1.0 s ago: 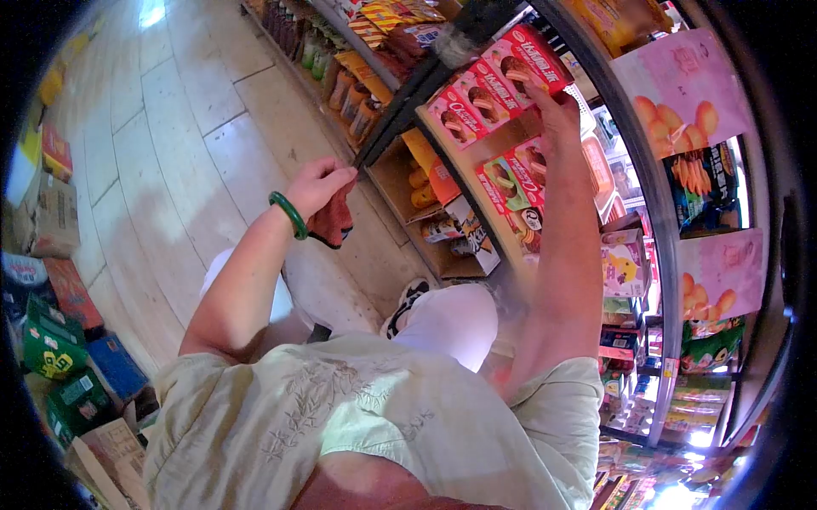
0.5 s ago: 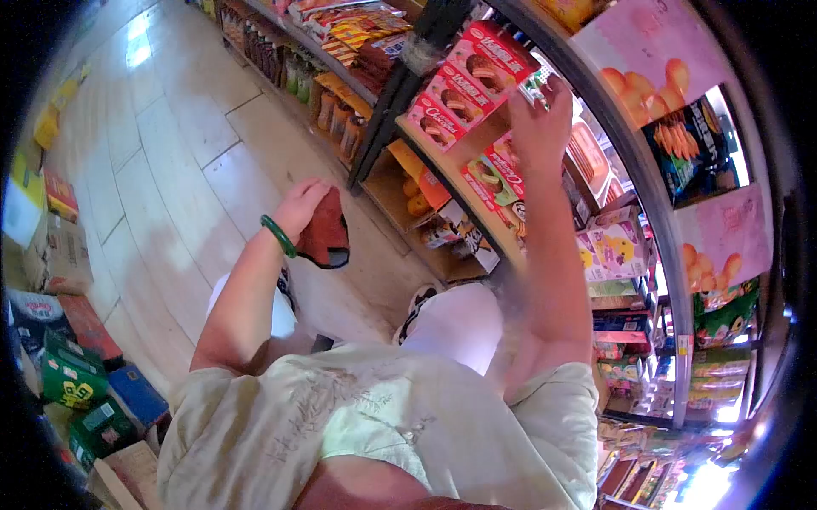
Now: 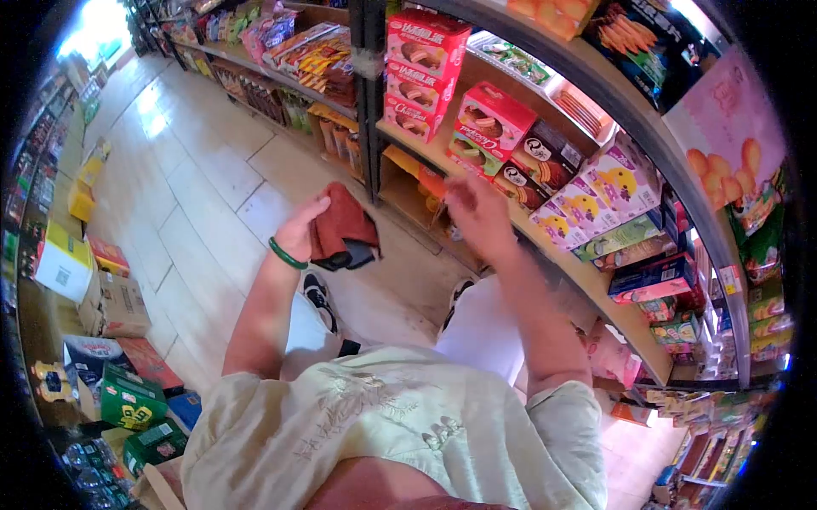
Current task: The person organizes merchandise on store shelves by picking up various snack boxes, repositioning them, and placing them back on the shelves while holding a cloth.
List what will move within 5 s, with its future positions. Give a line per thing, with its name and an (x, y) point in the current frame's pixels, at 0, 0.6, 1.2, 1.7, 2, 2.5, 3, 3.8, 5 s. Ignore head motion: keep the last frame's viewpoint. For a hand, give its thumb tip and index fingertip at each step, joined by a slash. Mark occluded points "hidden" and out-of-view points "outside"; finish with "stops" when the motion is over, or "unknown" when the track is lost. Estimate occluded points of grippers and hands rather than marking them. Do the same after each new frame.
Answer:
reddish-brown and gray cloth: (343, 229) (389, 9) (391, 9) (375, 200) (348, 259) (388, 282) (391, 285) (378, 306) (356, 310)
red chocolate pie box: (425, 45) (431, 43) (448, 51) (425, 49) stops
left hand: (326, 196)/(346, 195) (391, 34)/(406, 6) (436, 43)/(443, 28) (357, 160)/(372, 148) (360, 236)/(367, 229) (361, 248)/(371, 233) (359, 257)/(379, 254) (348, 268)/(355, 259) (330, 268)/(336, 256)
right hand: (450, 198)/(453, 182) (439, 65)/(471, 44) (445, 65)/(468, 52) (450, 78)/(477, 55) (410, 247)/(416, 223) (405, 279)/(401, 260) (395, 280)/(392, 257) (387, 293)/(383, 271) (374, 299)/(371, 284)

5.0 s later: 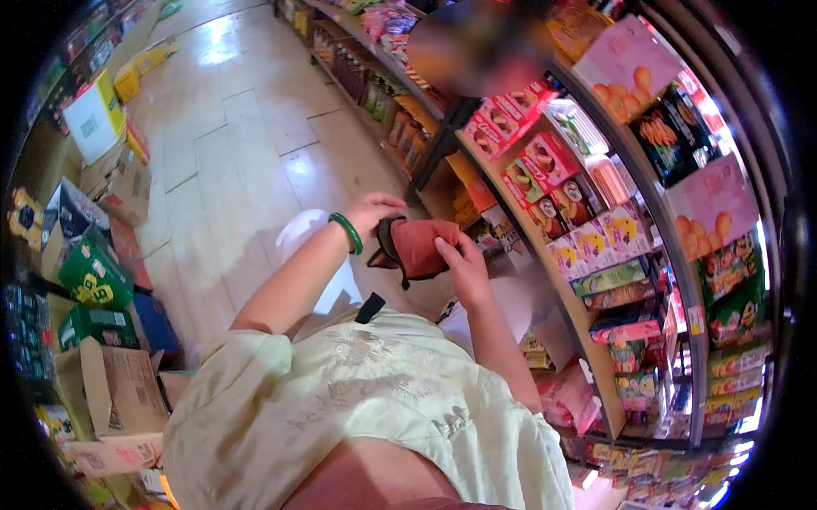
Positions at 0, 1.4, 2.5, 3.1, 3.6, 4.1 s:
reddish-brown and gray cloth: (415, 247) (459, 237) (370, 210) (376, 209) (405, 187) (372, 156)
pale purple plastic stool: hidden hidden hidden (378, 216) (314, 393) (344, 398)
left hand: (396, 213)/(401, 208) (422, 194)/(427, 183) (378, 178)/(376, 187) (380, 205)/(376, 206) (296, 376)/(276, 394) (338, 424)/(337, 428)
right hand: (437, 241)/(434, 232) (481, 232)/(473, 225) (389, 211)/(384, 212) (379, 207)/(363, 221) (402, 178)/(397, 189) (358, 142)/(357, 153)

